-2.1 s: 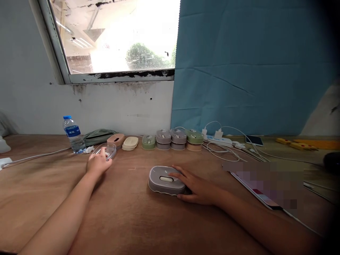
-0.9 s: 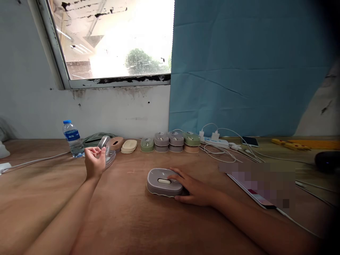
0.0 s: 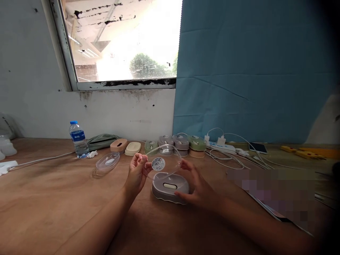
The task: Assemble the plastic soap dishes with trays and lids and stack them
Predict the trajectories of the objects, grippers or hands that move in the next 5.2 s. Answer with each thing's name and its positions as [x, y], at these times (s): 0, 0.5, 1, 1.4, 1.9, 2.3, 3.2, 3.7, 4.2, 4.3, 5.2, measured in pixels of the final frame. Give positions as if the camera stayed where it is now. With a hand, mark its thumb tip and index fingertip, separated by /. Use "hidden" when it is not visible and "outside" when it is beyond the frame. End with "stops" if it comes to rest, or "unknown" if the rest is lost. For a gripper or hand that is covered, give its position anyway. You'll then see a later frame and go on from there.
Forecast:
gray soap dish with cream base: [170, 188] [170, 188] [170, 188] [170, 188] [170, 188] [170, 191] [162, 188] [161, 188] [161, 189] [161, 185] [150, 143]
clear plastic lid with sticker: [163, 162] [163, 160] [156, 152] [163, 162] [170, 182] [170, 184] [162, 181] [161, 182] [161, 183] [161, 179] [151, 140]
left hand: [147, 157]/[143, 160] [145, 158]/[141, 158] [153, 170]/[149, 154] [161, 169]/[152, 160] [155, 170]/[146, 167] [158, 175]/[153, 170] [151, 176]/[149, 169] [150, 178]/[148, 170] [150, 178]/[149, 172] [150, 174]/[147, 172] [130, 161]/[129, 161]
right hand: [178, 191]/[182, 159] [165, 178]/[176, 143] [168, 171]/[169, 150] [165, 179]/[167, 153] [185, 198]/[168, 164] [187, 207]/[166, 170] [176, 201]/[161, 175] [175, 202]/[162, 178] [175, 204]/[163, 178] [175, 202]/[163, 176] [144, 146]/[150, 138]

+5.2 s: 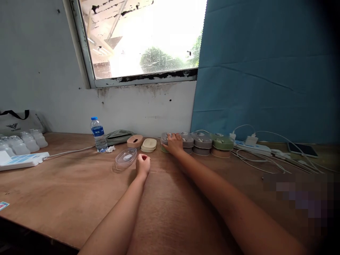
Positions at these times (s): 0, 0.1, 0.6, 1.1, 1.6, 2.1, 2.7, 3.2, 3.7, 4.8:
cream soap dish tray: [149, 144] [149, 144] [148, 144] [147, 147] [176, 181] [197, 191] [196, 199] stops
pink slotted soap dish: [135, 141] [135, 141] [135, 141] [135, 141] [135, 141] [138, 139] [141, 130] [196, 184] [197, 188] [197, 189]
clear plastic lid with sticker: [126, 157] [126, 157] [126, 157] [126, 157] [126, 157] [126, 157] [126, 157] [126, 157] [126, 157] [144, 148]
left hand: [148, 158]/[147, 158] [148, 158]/[147, 158] [147, 157]/[146, 157] [140, 155]/[139, 153] [140, 154]/[137, 152] [139, 144]/[141, 140] [146, 138]/[147, 134] [181, 188]/[185, 186] [163, 169]/[166, 163] [145, 147]/[141, 145]
right hand: [162, 143]/[167, 134] [162, 142]/[168, 134] [150, 152]/[150, 148] [152, 156]/[150, 153] [196, 187]/[190, 186] [222, 191]/[210, 188] [222, 188]/[210, 185] [212, 209]/[200, 180] [217, 208]/[201, 189] [216, 208]/[199, 191]

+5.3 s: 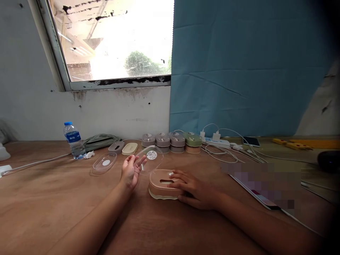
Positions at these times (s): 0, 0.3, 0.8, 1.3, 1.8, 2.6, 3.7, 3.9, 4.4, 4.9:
cream soap dish tray: [165, 196] [163, 197] [165, 197] [165, 197] [165, 197] [167, 197] [173, 206] [173, 207] [169, 202] [137, 178]
pink slotted soap dish: [166, 183] [164, 185] [165, 185] [165, 185] [165, 185] [168, 187] [173, 195] [173, 195] [172, 190] [139, 169]
clear plastic lid with sticker: [149, 159] [152, 159] [167, 159] [192, 177] [165, 181] [168, 181] [172, 189] [173, 189] [171, 185] [139, 164]
cream soap dish tray: [130, 149] [130, 149] [130, 149] [130, 149] [130, 149] [130, 149] [131, 159] [130, 166] [116, 181] [108, 181]
left hand: [134, 156]/[133, 156] [137, 157]/[136, 158] [152, 163]/[149, 159] [168, 181]/[167, 178] [148, 162]/[147, 168] [157, 174]/[152, 170] [137, 165]/[134, 161] [135, 172]/[131, 172] [128, 181]/[123, 182] [124, 177]/[117, 182]
right hand: [180, 197]/[168, 187] [179, 200]/[167, 188] [178, 190]/[175, 176] [184, 194]/[184, 161] [177, 195]/[173, 170] [178, 196]/[171, 170] [184, 209]/[168, 183] [185, 211]/[169, 183] [182, 206]/[170, 178] [143, 181]/[139, 164]

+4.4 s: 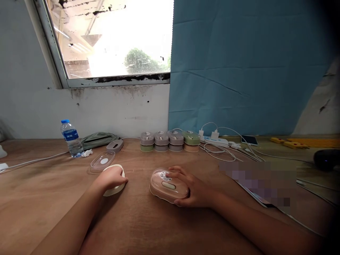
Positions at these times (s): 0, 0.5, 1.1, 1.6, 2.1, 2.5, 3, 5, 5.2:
cream soap dish tray: [166, 200] [135, 176] hidden hidden hidden hidden hidden hidden hidden
pink slotted soap dish: [169, 188] [137, 168] [128, 148] [130, 146] stops
clear plastic lid with sticker: [169, 183] [137, 163] [128, 144] [131, 142] stops
cream soap dish tray: [114, 179] [105, 179] [105, 179] [104, 180] [141, 171] [158, 182] [164, 187] [158, 201] [158, 201]
gray slotted soap dish: [115, 145] [115, 145] [115, 145] [115, 145] [115, 145] [115, 145] [115, 145] [155, 163] [156, 170]
clear plastic lid with sticker: [103, 161] [103, 161] [103, 161] [103, 161] [103, 161] [103, 161] [100, 163] [88, 170] [88, 170]
left hand: [126, 179]/[120, 181] [122, 175]/[115, 180] [122, 175]/[115, 178] [119, 178]/[115, 180] [142, 181]/[143, 180] [120, 161]/[125, 155] [99, 167]/[103, 160] [144, 174]/[149, 168] [144, 178]/[150, 172]
right hand: [180, 204]/[168, 176] [141, 179]/[137, 163] [127, 158]/[125, 151] [131, 159]/[131, 152] [150, 179]/[143, 174] [173, 193]/[170, 192] [176, 200]/[172, 199] unknown

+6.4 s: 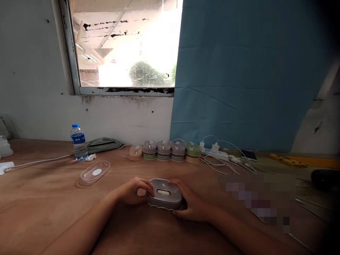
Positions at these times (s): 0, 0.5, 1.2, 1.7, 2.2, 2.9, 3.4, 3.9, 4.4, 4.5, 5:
clear plastic lid with sticker: [95, 173] [89, 175] [133, 160] [163, 179] [161, 175] [171, 175] [163, 188] stops
left hand: [149, 200]/[155, 198] [117, 167]/[116, 162] [137, 165]/[129, 148] [161, 197]/[152, 159] [162, 188]/[162, 171] [155, 187]/[150, 162] [154, 198]/[155, 176] [151, 196]/[154, 178] [151, 197]/[153, 179] [151, 198]/[153, 179] [149, 200]/[151, 180]
right hand: [177, 214]/[169, 184] [177, 213]/[171, 180] [175, 210]/[171, 177] [173, 196]/[178, 169] [176, 190]/[174, 180] [183, 198]/[175, 173] [175, 207]/[165, 185] [173, 207]/[165, 184] [175, 212]/[165, 185] stops

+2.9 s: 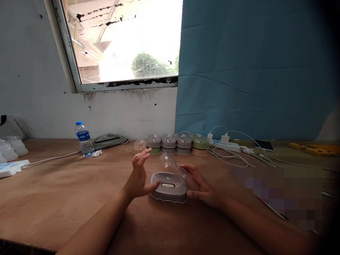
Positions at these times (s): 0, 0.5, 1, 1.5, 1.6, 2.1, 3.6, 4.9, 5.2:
cream soap dish tray: [169, 200] [169, 200] [169, 200] [168, 202] [168, 202] [168, 203] [162, 190] hidden hidden
gray slotted soap dish: [169, 188] [169, 188] [168, 189] [168, 190] [168, 190] [168, 190] [163, 181] [142, 142] [142, 142]
clear plastic lid with sticker: [175, 170] [167, 183] [168, 183] [168, 184] [168, 184] [168, 185] [163, 175] [141, 138] [142, 138]
left hand: [159, 181]/[153, 156] [159, 193]/[160, 170] [156, 190]/[159, 172] [155, 192]/[157, 173] [155, 192]/[157, 173] [154, 194]/[155, 174] [155, 193]/[157, 167] [146, 148]/[136, 136] [146, 150]/[136, 136]
right hand: [189, 193]/[180, 167] [181, 202]/[170, 179] [179, 201]/[170, 178] [182, 207]/[170, 179] [181, 207]/[169, 179] [182, 208]/[169, 180] [185, 185]/[181, 164] [183, 190]/[183, 192] [187, 192]/[183, 191]

